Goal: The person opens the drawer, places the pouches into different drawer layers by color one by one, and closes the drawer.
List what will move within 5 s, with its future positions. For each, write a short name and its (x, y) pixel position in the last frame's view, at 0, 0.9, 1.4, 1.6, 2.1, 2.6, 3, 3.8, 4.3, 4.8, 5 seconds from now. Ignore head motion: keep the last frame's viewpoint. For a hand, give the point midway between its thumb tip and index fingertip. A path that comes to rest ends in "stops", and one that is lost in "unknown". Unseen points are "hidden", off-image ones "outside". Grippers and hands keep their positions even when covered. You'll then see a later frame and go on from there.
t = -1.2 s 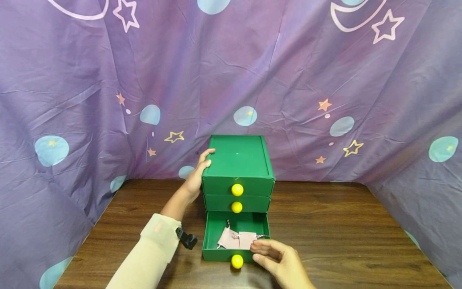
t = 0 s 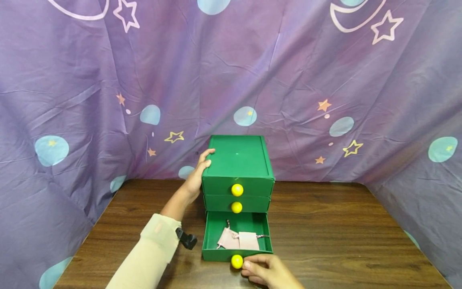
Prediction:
green drawer with yellow knob: (237, 250) (236, 250) (237, 249) (236, 248) (237, 247) (237, 245) (237, 245) (237, 239) (236, 236) (236, 234) (236, 233)
right hand: (250, 260) (240, 260) (240, 259) (240, 257) (240, 255) (240, 252) (240, 250) (241, 244) (240, 241) stops

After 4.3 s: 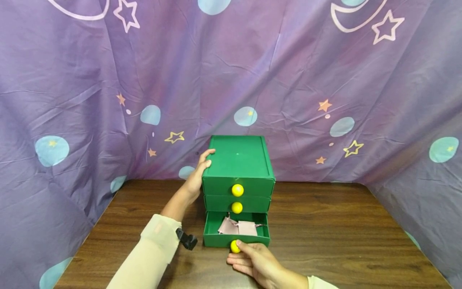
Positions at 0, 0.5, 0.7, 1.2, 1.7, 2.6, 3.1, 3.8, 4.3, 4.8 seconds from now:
green drawer with yellow knob: (237, 237) (237, 234) (237, 233) (236, 231) (236, 229) (237, 224) (236, 221) stops
right hand: (240, 242) (239, 239) (239, 238) (239, 236) (239, 234) (240, 228) (240, 224) (241, 220) stops

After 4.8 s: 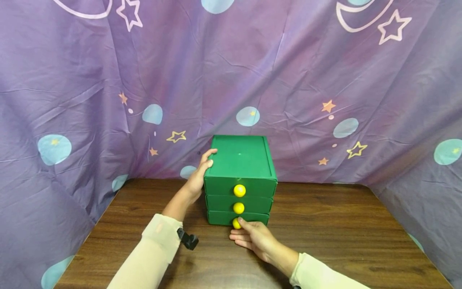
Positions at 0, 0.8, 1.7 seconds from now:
right hand: (243, 220) (256, 222) (279, 218)

